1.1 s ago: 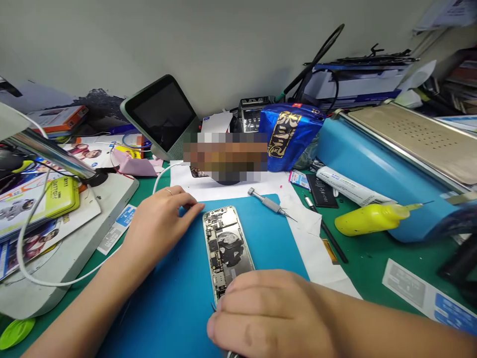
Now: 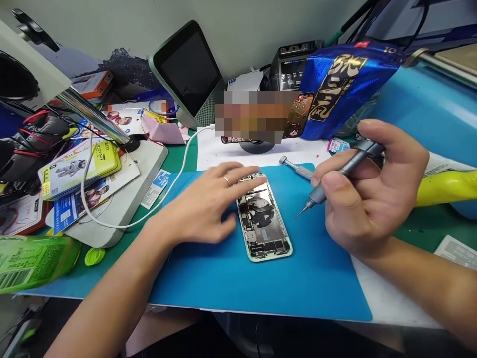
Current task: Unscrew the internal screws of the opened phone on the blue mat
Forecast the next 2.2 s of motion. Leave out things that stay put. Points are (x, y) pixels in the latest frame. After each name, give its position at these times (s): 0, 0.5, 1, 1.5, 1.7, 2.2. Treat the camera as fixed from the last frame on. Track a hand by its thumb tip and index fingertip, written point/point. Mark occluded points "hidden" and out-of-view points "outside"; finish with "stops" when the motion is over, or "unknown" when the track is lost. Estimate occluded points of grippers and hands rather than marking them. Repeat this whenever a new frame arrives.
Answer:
grey precision screwdriver: (337, 179) (338, 166) outside hidden outside outside
opened pale green phone: (262, 218) (276, 227) (277, 213) (304, 237) (303, 257) (303, 269)
left hand: (232, 207)/(264, 178) (253, 236)/(290, 201) (258, 211)/(254, 204) (255, 230)/(322, 220) (266, 243)/(332, 247) (279, 257)/(346, 268)
right hand: (326, 175)/(370, 125) (337, 159)/(368, 119) unknown

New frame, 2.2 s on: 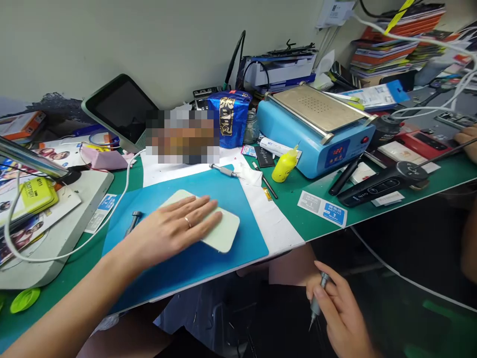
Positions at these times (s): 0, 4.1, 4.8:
grey precision screwdriver: (317, 300) hidden (318, 186)
opened pale green phone: (205, 221) (218, 221) (218, 221)
left hand: (193, 220)/(223, 210) (247, 181)/(247, 172) (292, 178)/(279, 144)

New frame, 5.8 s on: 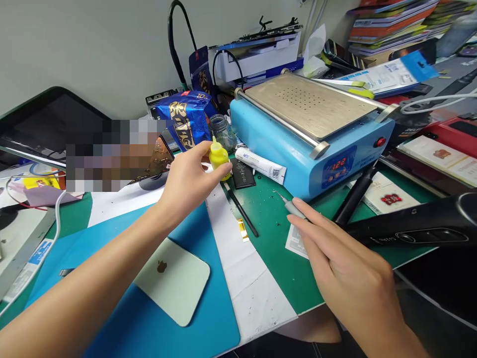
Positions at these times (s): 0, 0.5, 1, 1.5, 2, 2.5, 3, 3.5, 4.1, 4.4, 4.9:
grey precision screwdriver: (300, 216) (298, 237) outside outside outside outside outside outside (424, 265) (412, 256) outside
yellow needle-tip bottle: (219, 159) (217, 166) (211, 192) (209, 183) (250, 194) stops
black handheld device with long metal rod: (417, 225) (417, 225) (417, 225) (417, 225) (417, 225) (417, 225) (417, 225) (461, 235) (387, 224) (369, 211) (369, 204)
blue and white wipe packet: (298, 242) (298, 242) (298, 242) (298, 242) (298, 242) (298, 242) (298, 242) (298, 242) (298, 242) (298, 242) (338, 269)
left hand: (229, 166)/(221, 164) (223, 174)/(209, 140) (213, 213)/(216, 193) (207, 197)/(215, 180) (256, 186)/(254, 159) (265, 200)/(266, 157) (345, 238)/(329, 237) (349, 228)/(337, 228) (317, 230)/(304, 234) (318, 231)/(299, 231) (342, 296)/(345, 275)
right hand: (305, 232)/(292, 217) (303, 245)/(295, 229) outside outside outside outside (404, 269)/(430, 232) (404, 254)/(432, 269) (377, 245)/(375, 242) (371, 244)/(369, 232) (439, 305)/(430, 270)

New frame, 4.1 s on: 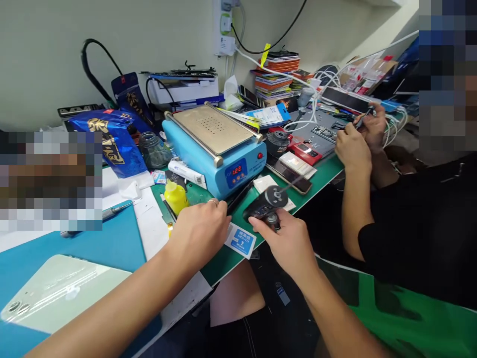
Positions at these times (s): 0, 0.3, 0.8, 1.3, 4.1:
grey precision screwdriver: (274, 222) (269, 218) (293, 248) (294, 266) outside
black handheld device with long metal rod: (266, 203) (259, 197) (261, 191) stops
blue and white wipe packet: (240, 240) (240, 240) (231, 236) (204, 224) (57, 296)
left hand: (224, 214)/(216, 220) (224, 215)/(213, 218) (236, 254)/(240, 241) (196, 216)/(199, 218) unknown
right hand: (253, 215)/(258, 215) (250, 215)/(253, 209) (277, 241)/(280, 224) (278, 256)/(276, 243) outside/(181, 330)

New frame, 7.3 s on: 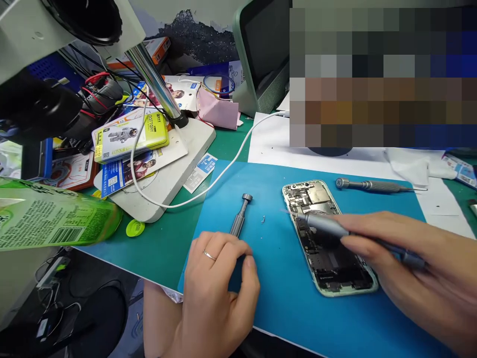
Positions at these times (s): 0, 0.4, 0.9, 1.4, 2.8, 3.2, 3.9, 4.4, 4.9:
grey precision screwdriver: (347, 233) (344, 202) (311, 250) (328, 249) (446, 275) (456, 277) outside outside hidden
left hand: (244, 253)/(253, 260) (245, 254)/(254, 254) (244, 250)/(253, 248) (241, 252)/(252, 249) (318, 223)/(329, 219) (311, 221)/(330, 220) (339, 243)/(359, 242) (441, 327)/(431, 320) (362, 290)/(364, 283)
right hand: (347, 227)/(334, 209) (341, 200)/(338, 185) (313, 253)/(300, 241) (328, 249)/(318, 239) outside/(475, 287) outside unknown

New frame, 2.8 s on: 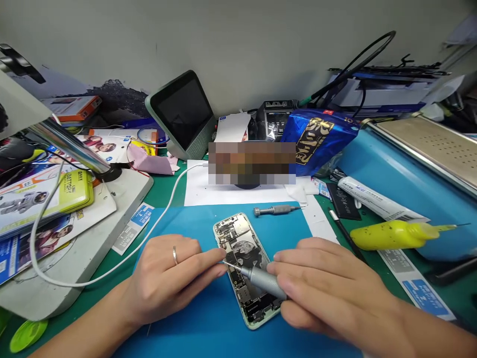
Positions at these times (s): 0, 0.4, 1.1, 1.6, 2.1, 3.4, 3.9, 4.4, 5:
grey precision screwdriver: (272, 284) (273, 285) (282, 258) (293, 268) (305, 281) (305, 294) (302, 295) (299, 297) (298, 300)
left hand: (216, 261)/(223, 254) (214, 259)/(224, 255) (219, 279)/(229, 275) (246, 336)/(254, 329) (239, 315)/(240, 308) (244, 318)/(246, 325) (245, 317)/(247, 320) (246, 319)/(248, 319) (243, 315)/(245, 316)
right hand: (286, 312)/(282, 288) (285, 309)/(282, 285) (287, 259)/(309, 230) unknown

